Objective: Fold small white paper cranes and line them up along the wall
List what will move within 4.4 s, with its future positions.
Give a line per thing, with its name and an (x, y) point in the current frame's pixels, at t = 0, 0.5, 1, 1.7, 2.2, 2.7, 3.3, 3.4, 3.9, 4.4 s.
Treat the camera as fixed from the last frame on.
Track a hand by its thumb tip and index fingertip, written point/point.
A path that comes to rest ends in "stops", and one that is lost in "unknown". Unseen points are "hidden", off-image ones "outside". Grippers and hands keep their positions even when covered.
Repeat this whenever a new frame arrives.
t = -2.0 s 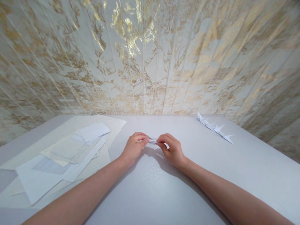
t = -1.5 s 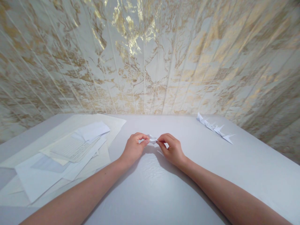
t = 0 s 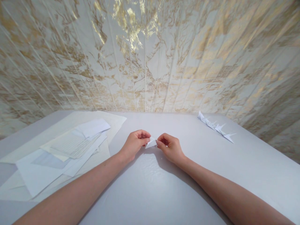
small folded white paper: (151, 142) (151, 143) (154, 140) (154, 140) (155, 137) (154, 139) (153, 138) (154, 139) (154, 141) (153, 144)
left hand: (152, 139)/(150, 137) (151, 140)/(150, 136) (153, 142)/(155, 138) (150, 138)/(156, 138) (149, 139)/(153, 137) (152, 141)/(154, 140) (148, 134)/(147, 136) (150, 137)/(150, 137) (153, 142)/(154, 141) (151, 140)/(151, 144)
right hand: (157, 141)/(158, 144) (157, 141)/(158, 145) (160, 139)/(160, 142) (159, 139)/(160, 142) (159, 137)/(161, 140) (159, 139)/(159, 142) (165, 140)/(158, 141) (165, 141)/(157, 142) (164, 143)/(155, 145) (161, 141)/(156, 144)

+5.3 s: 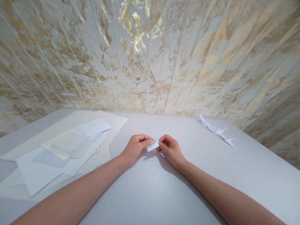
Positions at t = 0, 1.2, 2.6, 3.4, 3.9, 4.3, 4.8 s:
small folded white paper: (153, 146) (151, 143) (152, 142) (153, 144) (152, 142) (152, 139) (152, 140)
left hand: (154, 142)/(154, 143) (153, 145)/(155, 143) (154, 145)/(151, 138) (150, 143)/(147, 142) (152, 145)/(154, 143) (152, 140)/(154, 143) (155, 140)/(152, 145)
right hand: (157, 142)/(160, 145) (156, 144)/(157, 147) (154, 147)/(155, 141) (158, 140)/(159, 144) (158, 144)/(157, 139) (159, 144)/(153, 139) (159, 144)/(153, 141)

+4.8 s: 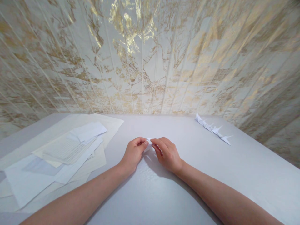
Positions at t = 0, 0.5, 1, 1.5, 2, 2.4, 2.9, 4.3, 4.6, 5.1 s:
left hand: (151, 142)/(148, 147) (151, 144)/(145, 137) (150, 142)/(150, 141) (149, 144)/(149, 144) (149, 147)/(155, 142) (149, 146)/(155, 146) (150, 144)/(151, 145) (148, 144)/(149, 148) (150, 145)/(151, 146) (147, 143)/(148, 146)
right hand: (155, 146)/(149, 143) (155, 146)/(150, 144) (156, 145)/(154, 142) (155, 146)/(153, 144) (156, 143)/(156, 143) (158, 144)/(156, 146) (158, 144)/(155, 144) (156, 145)/(154, 140) stops

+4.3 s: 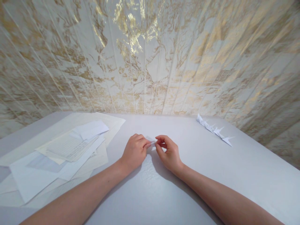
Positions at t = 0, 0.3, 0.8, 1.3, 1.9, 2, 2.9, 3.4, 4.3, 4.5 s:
left hand: (149, 143)/(150, 147) (152, 145)/(152, 146) (148, 143)/(149, 145) (148, 140)/(146, 142) (150, 144)/(151, 146) (150, 144)/(151, 146) (149, 142)/(150, 140) stops
right hand: (158, 144)/(156, 140) (157, 146)/(155, 140) (158, 144)/(155, 140) (156, 145)/(154, 139) (154, 145)/(154, 149) (155, 145)/(155, 149) (156, 142)/(157, 138) (157, 142)/(158, 138) (157, 142)/(158, 138) (155, 144)/(156, 140)

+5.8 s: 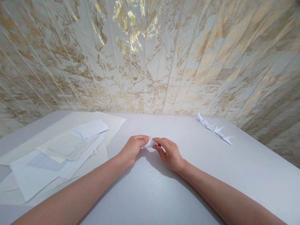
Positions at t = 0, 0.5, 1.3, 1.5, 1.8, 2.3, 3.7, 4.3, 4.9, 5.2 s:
left hand: (152, 139)/(152, 143) (154, 143)/(150, 148) (150, 140)/(153, 140) (149, 139)/(151, 140) (149, 140)/(154, 139) (146, 140)/(153, 138) (150, 141)/(151, 144) (150, 142)/(150, 140) (148, 143)/(150, 145) (146, 143)/(148, 146)
right hand: (156, 146)/(151, 141) (156, 145)/(155, 147) (155, 141)/(157, 144) (155, 141)/(158, 144) (156, 140)/(159, 143) (155, 140)/(159, 143) (155, 146)/(152, 142) (158, 143)/(154, 141) (159, 145)/(152, 146) (153, 147)/(153, 146)

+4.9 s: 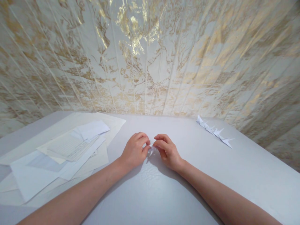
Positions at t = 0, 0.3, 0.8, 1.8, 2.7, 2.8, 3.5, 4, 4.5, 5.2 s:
small folded white paper: (151, 151) (151, 145) (151, 147) (153, 144) (153, 147) (153, 146) (151, 148) (150, 149) (150, 142) (154, 144)
right hand: (159, 146)/(152, 148) (153, 149)/(153, 147) (154, 147)/(156, 153) (157, 147)/(159, 153) (157, 149)/(157, 154) (157, 150)/(156, 154) (154, 151)/(155, 155) (155, 146)/(153, 145) (155, 144)/(155, 147) (159, 144)/(157, 145)

